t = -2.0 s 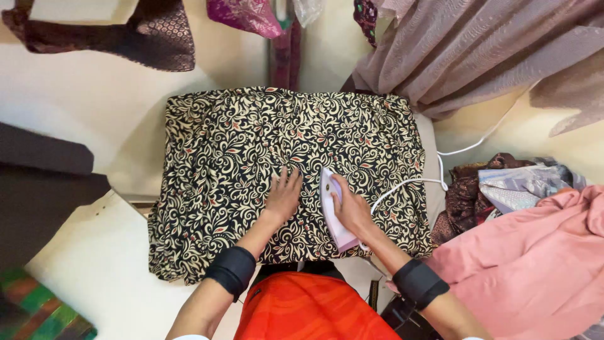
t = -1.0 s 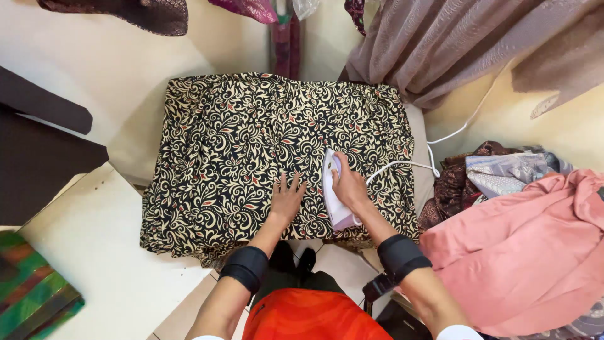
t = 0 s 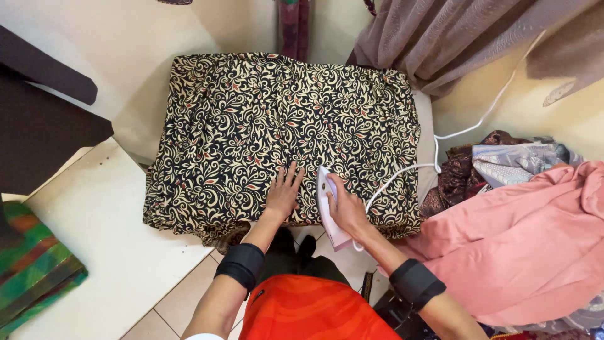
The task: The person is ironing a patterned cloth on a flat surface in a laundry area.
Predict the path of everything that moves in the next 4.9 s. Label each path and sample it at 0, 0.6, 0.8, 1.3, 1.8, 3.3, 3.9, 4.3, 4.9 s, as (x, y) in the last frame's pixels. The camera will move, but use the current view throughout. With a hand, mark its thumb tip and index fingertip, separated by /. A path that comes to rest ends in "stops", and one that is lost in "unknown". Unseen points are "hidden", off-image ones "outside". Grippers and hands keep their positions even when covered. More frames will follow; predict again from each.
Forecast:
white and lilac clothes iron: (333, 210) (317, 182) (320, 191) (309, 167) (306, 179) (290, 128) (291, 104) (287, 90) (268, 112)
left hand: (297, 207)/(302, 169) (281, 202)/(272, 168) (278, 194)/(268, 156) (277, 199)/(273, 156) (270, 174)/(268, 136) (257, 168)/(254, 130) (255, 168)/(253, 131) (257, 168)/(255, 130) (254, 166)/(247, 124)
right hand: (329, 196)/(331, 175) (314, 162)/(317, 142) (317, 179)/(320, 157) (308, 147)/(313, 127) (305, 164)/(308, 143) (289, 114)/(293, 93) (287, 89)/(290, 69) (282, 72)/(284, 51) (259, 102)/(254, 82)

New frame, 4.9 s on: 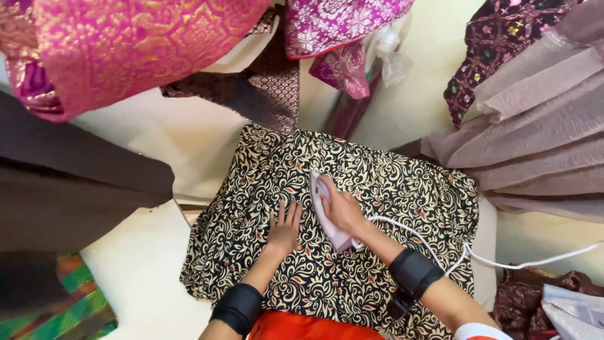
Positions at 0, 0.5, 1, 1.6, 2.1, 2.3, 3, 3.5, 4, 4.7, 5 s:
white and lilac clothes iron: (329, 212) (335, 196) (313, 193) (315, 191) (310, 196) (332, 205) (310, 202) (303, 171) (333, 166) (283, 149) (333, 159)
left hand: (299, 248)/(299, 203) (283, 222)/(267, 190) (275, 226)/(247, 187) (249, 240)/(233, 193) (251, 242)/(235, 191) (252, 241)/(236, 192) (252, 243)/(237, 193) (254, 242)/(237, 192) (250, 242)/(237, 194) stops
right hand: (321, 199)/(319, 177) (321, 195)/(326, 180) (295, 188)/(300, 173) (300, 193)/(304, 174) (292, 197)/(298, 180) (313, 202)/(324, 186) (289, 200)/(300, 185) (284, 169)/(292, 154) (314, 164)/(325, 147) (255, 140)/(265, 120) (313, 153)/(325, 139)

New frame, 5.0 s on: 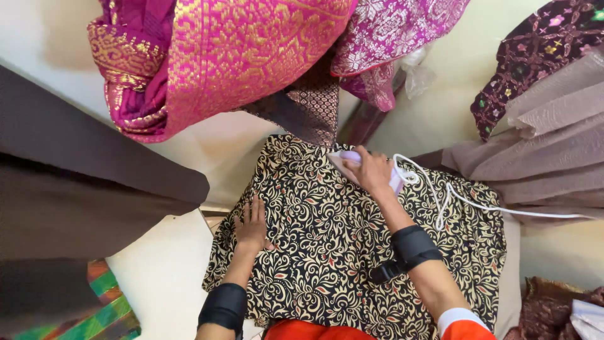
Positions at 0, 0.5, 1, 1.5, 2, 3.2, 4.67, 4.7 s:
white and lilac clothes iron: (364, 171) (316, 167) (428, 194) (395, 189) (485, 208) (475, 220) (471, 237) (470, 238)
left hand: (271, 249)/(259, 199) (270, 252)/(259, 200) (272, 253)/(258, 202) (269, 255)/(256, 201) (256, 255)/(248, 202) (357, 248)/(346, 207) (354, 243)/(343, 203) (353, 244)/(342, 204)
right hand: (344, 163)/(357, 150) (291, 163)/(298, 147) (409, 188)/(421, 174) (369, 182)/(381, 169) (463, 197)/(475, 187) (452, 211)/(460, 201) (450, 235)/(458, 224) (445, 235)/(453, 225)

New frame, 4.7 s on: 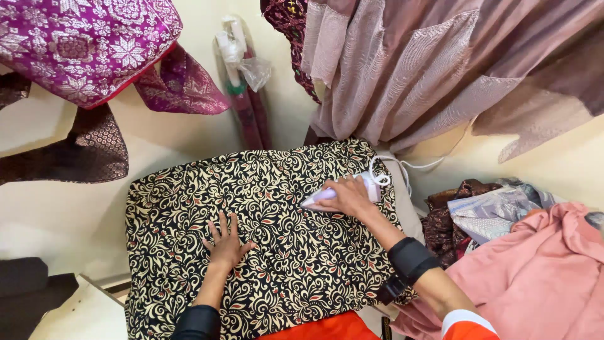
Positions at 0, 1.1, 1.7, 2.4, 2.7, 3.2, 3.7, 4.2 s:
white and lilac clothes iron: (342, 195) (353, 197) (323, 209) (283, 223) (297, 220) (256, 229) (276, 212) (209, 240)
left hand: (256, 246)/(233, 213) (223, 273)/(208, 241) (213, 278)/(199, 245) (214, 277)/(200, 243) (215, 277)/(200, 244) (209, 279)/(188, 248) (195, 286)/(171, 255) (195, 284)/(169, 255)
right hand: (319, 202)/(326, 190) (333, 201)/(341, 187) (302, 214)/(311, 199) (261, 230)/(270, 214) (275, 223)/(286, 208) (235, 236)/(243, 218) (254, 218)/(262, 200) (184, 252)/(192, 231)

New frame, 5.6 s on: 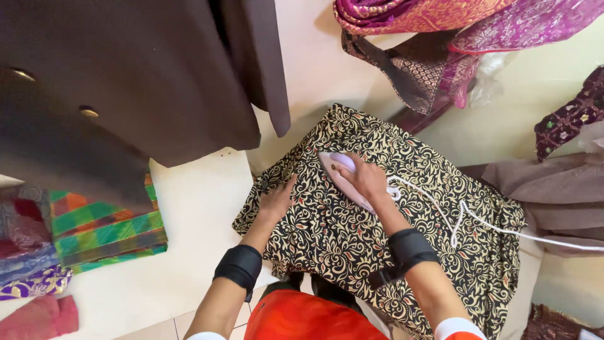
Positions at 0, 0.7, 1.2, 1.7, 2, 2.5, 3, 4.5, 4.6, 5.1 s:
white and lilac clothes iron: (349, 178) (354, 199) (352, 207) (350, 218) (353, 241) (359, 256) (339, 238) (305, 241) (306, 247) (335, 211)
left hand: (295, 203)/(293, 174) (294, 203)/(293, 173) (292, 204)/(291, 175) (297, 233)/(289, 202) (267, 228)/(262, 214) (258, 225)/(254, 211) (270, 211)/(264, 196) (277, 246)/(277, 232) (277, 246)/(276, 233) (274, 242)/(268, 242)
right hand: (337, 169)/(347, 154) (343, 191)/(350, 175) (340, 200)/(347, 184) (336, 211)/(342, 195) (342, 234)/(346, 215) (346, 249)/(352, 230) (329, 230)/(340, 212) (300, 228)/(309, 206) (300, 237)/(308, 215) (330, 191)/(341, 174)

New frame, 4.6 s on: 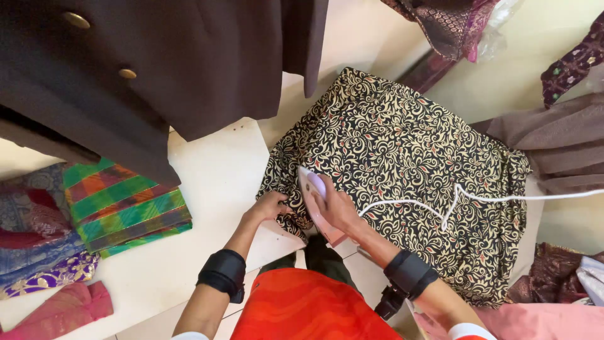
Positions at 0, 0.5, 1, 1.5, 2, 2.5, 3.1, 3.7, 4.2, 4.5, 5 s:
white and lilac clothes iron: (322, 204) (346, 168) (326, 196) (381, 229) (374, 229) (402, 248) (473, 292) (495, 295) (458, 278) (510, 289) (452, 263)
left hand: (290, 212)/(287, 200) (288, 207)/(282, 208) (286, 207)/(281, 209) (289, 210)/(287, 199) (305, 196)/(314, 182) (339, 213)/(332, 184) (333, 214)/(329, 184) (373, 228)/(368, 196) (369, 229)/(364, 198) stops
right hand: (315, 194)/(321, 173) (340, 149)/(348, 132) (318, 183)/(326, 165) (369, 224)/(385, 216) (355, 229)/(372, 227) (385, 241)/(400, 249) (461, 282)/(471, 293) (481, 284)/(495, 297) (438, 269)/(448, 277) (493, 278)/(505, 289) (430, 253)/(442, 263)

